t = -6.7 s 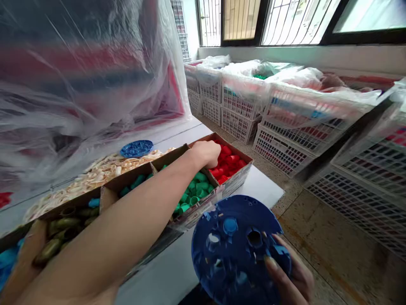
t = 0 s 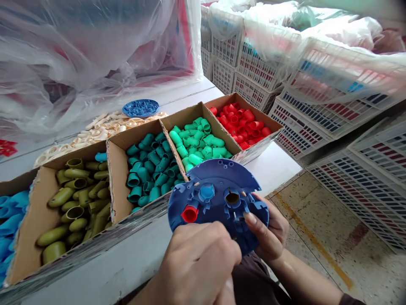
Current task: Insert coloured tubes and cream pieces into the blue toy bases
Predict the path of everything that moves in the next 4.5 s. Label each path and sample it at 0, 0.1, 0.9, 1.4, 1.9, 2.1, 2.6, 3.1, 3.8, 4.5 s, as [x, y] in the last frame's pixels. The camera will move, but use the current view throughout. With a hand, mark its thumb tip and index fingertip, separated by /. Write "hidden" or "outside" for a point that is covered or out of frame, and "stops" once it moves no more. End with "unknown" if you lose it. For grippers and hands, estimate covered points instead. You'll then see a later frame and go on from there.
blue toy base: [217, 206] [217, 206] [218, 208] [225, 207] [222, 211] [225, 206] [225, 205] [221, 208] [221, 206] [215, 209]
red tube: [190, 214] [189, 215] [196, 214] [200, 214] [199, 219] [199, 209] [199, 208] [197, 213] hidden hidden
teal tube: hidden hidden [244, 227] [246, 222] [245, 225] [247, 218] [245, 217] [243, 220] [242, 222] [236, 226]
left hand: [217, 255]/[246, 273] [237, 241]/[255, 248] [243, 230]/[245, 221] [193, 218]/[205, 209] [193, 211]/[183, 237] [199, 220]/[198, 218] [199, 241]/[222, 234] [217, 245]/[225, 229] [228, 245]/[243, 243] [232, 233]/[237, 238]
right hand: [244, 214]/[244, 196] [244, 215]/[244, 196] [243, 213]/[241, 198] [248, 206]/[251, 193] [247, 211]/[251, 198] [249, 205]/[253, 194] [250, 207]/[251, 195] [245, 209]/[244, 197] [245, 211]/[244, 199] [241, 216]/[237, 206]

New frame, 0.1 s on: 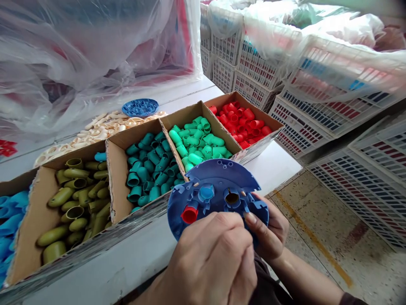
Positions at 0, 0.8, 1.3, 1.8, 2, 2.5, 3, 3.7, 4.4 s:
blue toy base: [217, 206] [218, 208] [224, 207] [222, 211] [225, 206] [224, 205] [221, 208] [220, 206] [214, 209]
red tube: [189, 215] [195, 215] [200, 214] [199, 219] [198, 209] [199, 208] [197, 213] hidden hidden
teal tube: hidden [244, 227] [246, 222] [245, 225] [247, 218] [245, 217] [243, 220] [242, 222] [236, 226]
left hand: [237, 242]/[255, 248] [243, 230]/[245, 221] [192, 218]/[205, 209] [193, 211]/[182, 238] [198, 220]/[198, 218] [199, 241]/[222, 234] [217, 245]/[225, 229] [228, 245]/[243, 243] [231, 233]/[236, 238]
right hand: [243, 215]/[244, 196] [242, 213]/[241, 198] [247, 206]/[251, 193] [247, 210]/[251, 197] [249, 205]/[252, 193] [250, 207]/[251, 195] [245, 208]/[243, 196] [245, 211]/[244, 199] [241, 215]/[237, 206]

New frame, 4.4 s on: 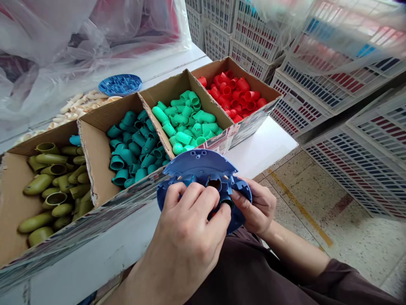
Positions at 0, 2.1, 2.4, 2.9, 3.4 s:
blue toy base: [203, 188] [218, 194] [208, 209] [194, 235] [190, 247]
red tube: hidden [189, 197] [174, 212] [156, 251] [151, 274]
light green tube: hidden [202, 214] [190, 230] [178, 280] [174, 298]
orange tube: hidden [226, 216] [219, 228] [216, 269] [214, 285]
teal tube: [225, 203] [239, 199] [233, 207] [227, 231] [224, 247]
cream and orange flat piece: hidden [50, 11] [212, 143] [209, 151] [197, 164]
left hand: [220, 210]/[226, 214] [53, 84]/[5, 80] [189, 157]/[202, 137] [197, 157]/[163, 183] [186, 171]/[156, 199]
right hand: [231, 193]/[226, 184] [247, 187]/[243, 177] [240, 192]/[232, 182] [236, 213]/[220, 199] [234, 221]/[218, 205]

